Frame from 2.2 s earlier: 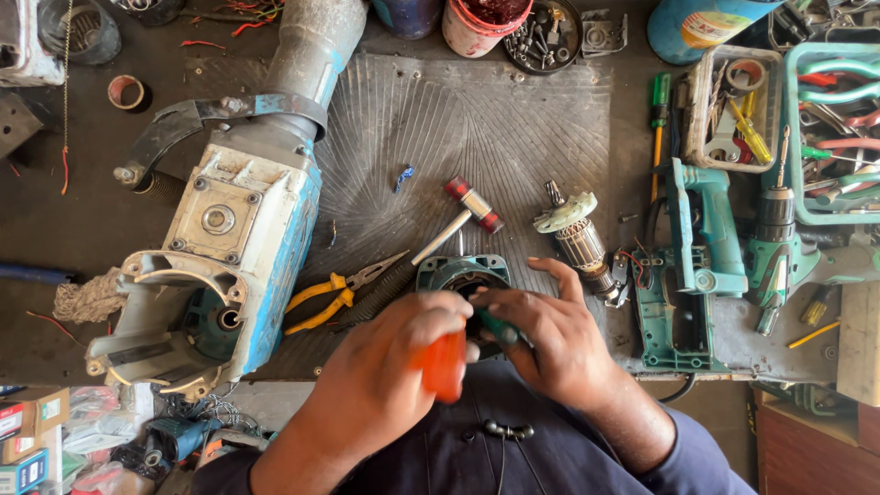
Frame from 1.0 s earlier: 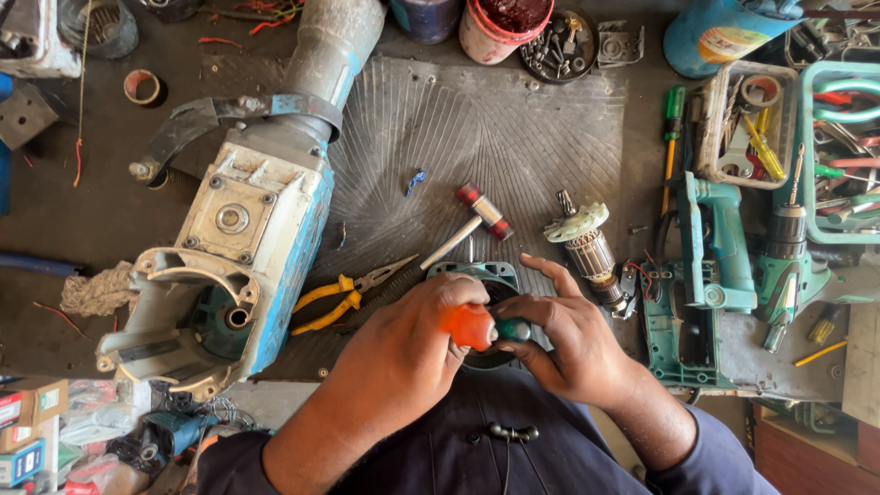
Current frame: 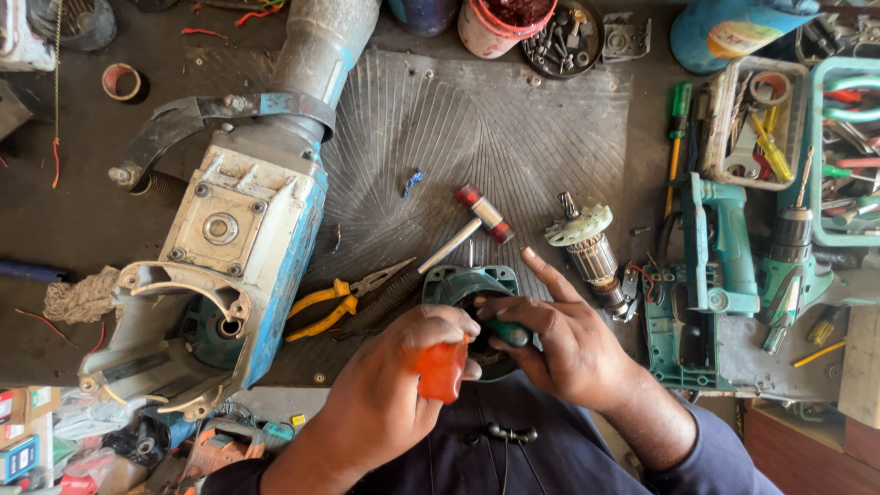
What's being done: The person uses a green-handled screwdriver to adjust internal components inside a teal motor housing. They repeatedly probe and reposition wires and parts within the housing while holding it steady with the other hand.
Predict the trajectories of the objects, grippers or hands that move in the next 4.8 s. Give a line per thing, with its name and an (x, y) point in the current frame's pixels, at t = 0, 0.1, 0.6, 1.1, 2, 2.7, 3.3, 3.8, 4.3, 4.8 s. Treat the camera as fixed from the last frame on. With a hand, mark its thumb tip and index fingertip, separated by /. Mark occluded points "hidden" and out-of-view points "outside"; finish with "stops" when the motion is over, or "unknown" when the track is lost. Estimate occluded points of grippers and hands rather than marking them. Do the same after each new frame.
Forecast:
orange-handled screwdriver: (443, 366) (435, 379) (417, 405) (359, 423) (465, 358) (450, 311) (464, 282) (450, 293) (456, 286) (450, 295)
small green-handled screwdriver: (505, 330) (504, 331) (611, 336) (547, 363) (519, 355) (514, 330) (543, 326) (525, 349) (517, 350) (504, 333)
left hand: (465, 365)/(452, 334) (467, 381)/(446, 345) (450, 422)/(421, 377) (364, 470)/(345, 436) (477, 359)/(479, 322) (486, 336)/(470, 287) (493, 310)/(468, 264) (487, 315)/(463, 278) (489, 315)/(472, 264) (484, 318)/(471, 272)
right hand: (502, 338)/(510, 317) (503, 339)/(510, 315) (612, 358)/(624, 323) (529, 368)/(535, 327) (510, 354)/(514, 331) (498, 343)/(509, 314) (525, 338)/(546, 307) (501, 354)/(517, 333) (497, 359)/(508, 329) (489, 340)/(501, 308)

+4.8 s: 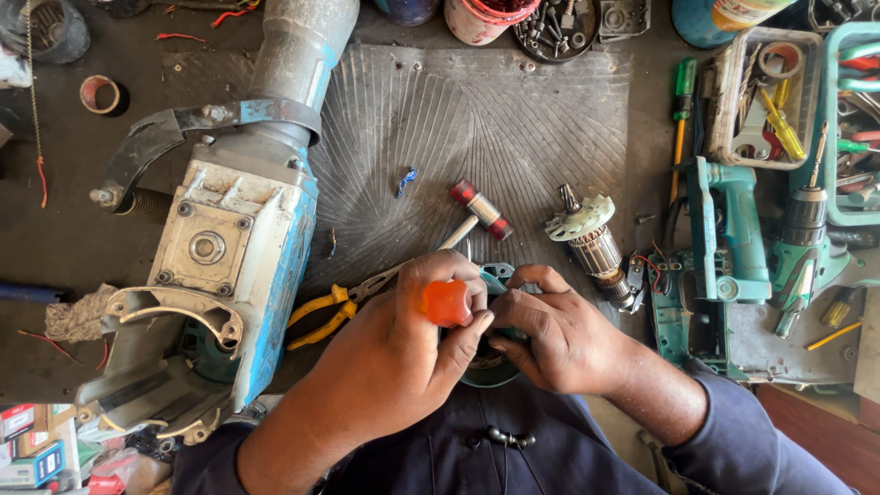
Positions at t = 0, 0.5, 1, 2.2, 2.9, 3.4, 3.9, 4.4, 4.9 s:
orange-handled screwdriver: (447, 304) (453, 313) (451, 302) (467, 300) (487, 309) (473, 317) (462, 305) (462, 290) (474, 307)
small green-handled screwdriver: (506, 334) (518, 341) hidden (530, 355) (566, 366) (549, 359) (540, 352) (531, 345) (532, 348)
left hand: (483, 326)/(466, 279) (486, 331)/(468, 274) (486, 324)/(467, 278) (491, 321)/(473, 265) (498, 332)/(488, 270) (494, 333)/(479, 276) (487, 327)/(476, 280) (486, 324)/(475, 266) (496, 327)/(486, 278)
right hand: (491, 340)/(501, 310) (506, 339)/(516, 332) (497, 351)/(510, 342) (513, 345)/(520, 349) (537, 350)/(551, 348) (528, 349)/(537, 352) (520, 351)/(535, 354) (504, 339)/(515, 328) (506, 339)/(520, 327)

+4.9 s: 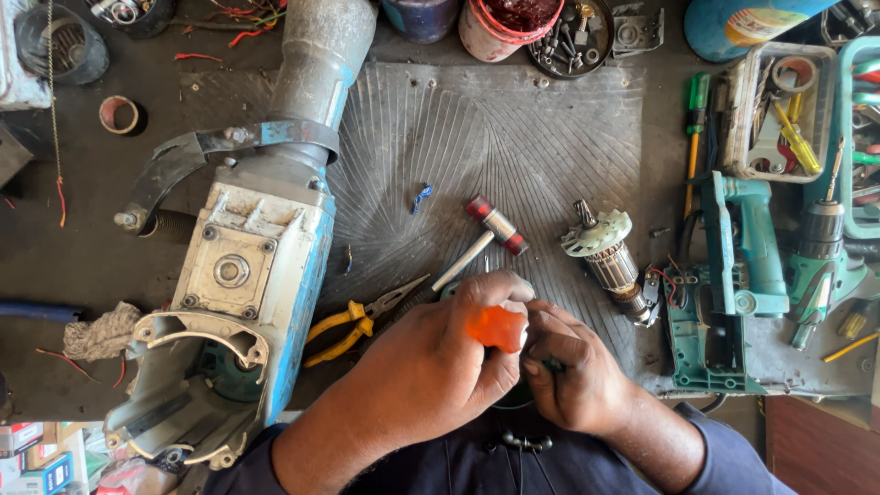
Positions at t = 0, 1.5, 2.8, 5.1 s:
orange-handled screwdriver: (498, 327) (412, 456) outside hidden
small green-handled screwdriver: (551, 364) (727, 433) outside hidden
left hand: (519, 347)/(510, 298) (454, 436)/(423, 395) outside outside
right hand: (524, 354)/(539, 344) (727, 449)/(762, 432) outside outside

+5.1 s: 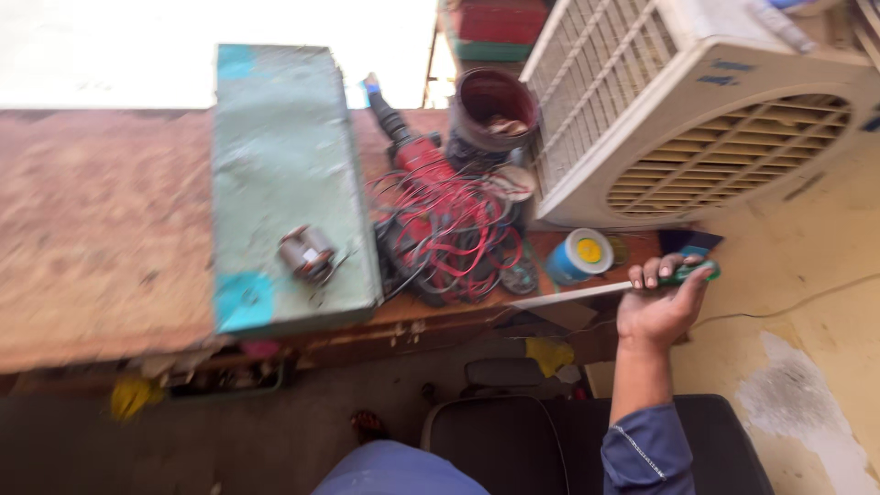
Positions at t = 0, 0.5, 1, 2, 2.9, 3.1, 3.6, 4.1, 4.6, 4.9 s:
long green-handled flathead screwdriver: (619, 287) outside outside hidden hidden hidden hidden hidden hidden hidden
left hand: (276, 476)/(272, 478) outside outside unknown
right hand: (704, 267)/(678, 262) (175, 429)/(181, 494) outside unknown

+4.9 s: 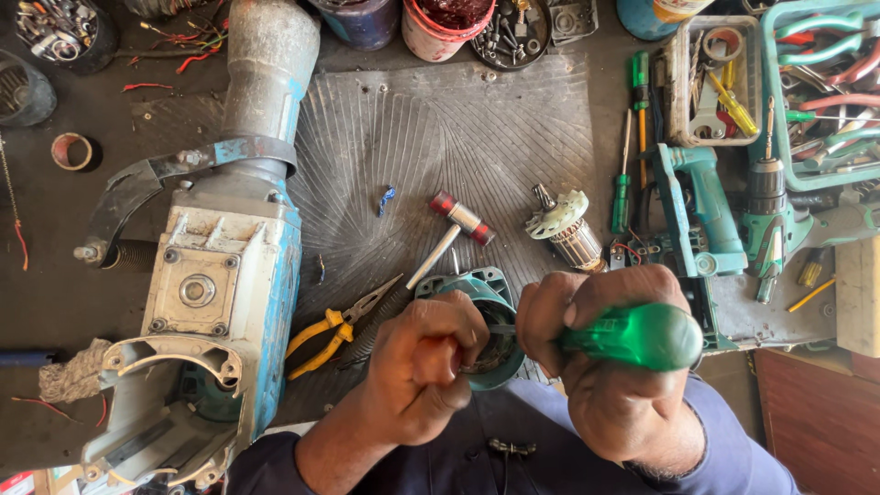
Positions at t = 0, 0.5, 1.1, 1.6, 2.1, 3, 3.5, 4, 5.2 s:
orange-handled screwdriver: (436, 359) (429, 367) (430, 357) (430, 360) (426, 360) (424, 350) (423, 338) (434, 359) (441, 359)
long green-handled flathead screwdriver: (584, 336) (626, 398) (626, 391) (628, 395) (619, 382) (619, 384) (617, 365) (646, 390) (622, 374)
left hand: (467, 399)/(468, 337) (460, 396)/(463, 348) (462, 385)/(462, 340) (460, 388)/(462, 343) (459, 379)/(459, 342) (455, 375)/(458, 332) (450, 367)/(458, 327) (466, 385)/(468, 338) (468, 392)/(474, 340)
right hand: (670, 399)/(585, 311) (673, 454)/(644, 376) (754, 454)/(643, 366) (715, 458)/(647, 376) (732, 454)/(635, 365) (742, 457)/(639, 362) (718, 433)/(623, 340) (771, 449)/(667, 357) (711, 430)/(632, 343)

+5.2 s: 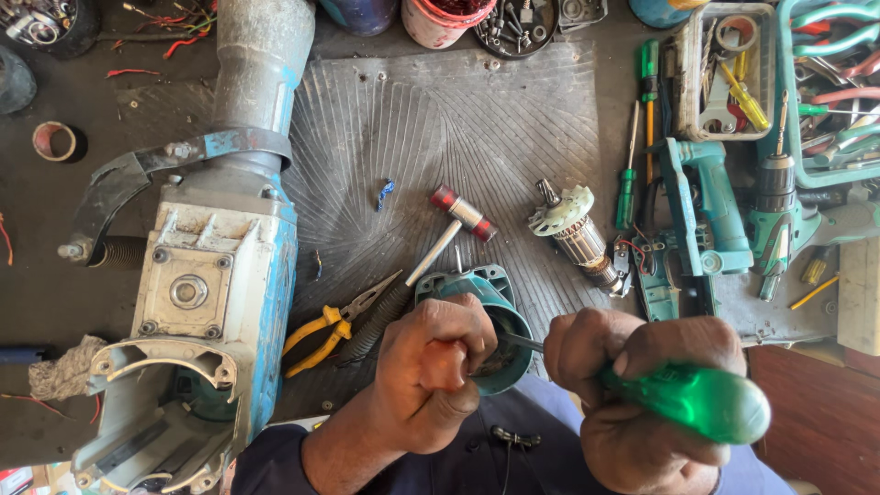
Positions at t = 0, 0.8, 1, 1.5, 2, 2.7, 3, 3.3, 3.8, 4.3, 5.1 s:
orange-handled screwdriver: (443, 364) (477, 325) (446, 311) (444, 311) (445, 333) (452, 348) (453, 334) (465, 336) (468, 323) (458, 316) (477, 296)
long green-handled flathead screwdriver: (630, 382) (628, 396) (625, 379) (620, 386) (623, 385) (631, 390) (626, 390) (628, 395) (624, 389) (625, 389) (617, 408)
teal motor housing: (484, 326) (491, 322) (492, 325) (490, 324) (490, 323) (490, 324) (490, 325) (491, 322) (491, 326) (491, 326) (496, 354)
left hand: (471, 400)/(476, 344) (515, 352)/(497, 317) (480, 341)/(476, 312) (477, 338)/(479, 296) (478, 355)/(470, 322) (483, 368)/(480, 334) (482, 368)/(469, 342) (499, 366)/(496, 314) (505, 349)/(492, 304) (494, 349)/(488, 298) (515, 311)/(500, 283)
right hand: (723, 446)/(639, 349) (645, 431)/(608, 367) (685, 433)/(615, 353) (582, 393)/(618, 360) (569, 412)/(612, 363) (646, 397)/(623, 367) (621, 427)/(619, 375) (581, 424)/(614, 373) (583, 391)/(616, 355) (604, 419)/(620, 360) (565, 407)/(595, 379)

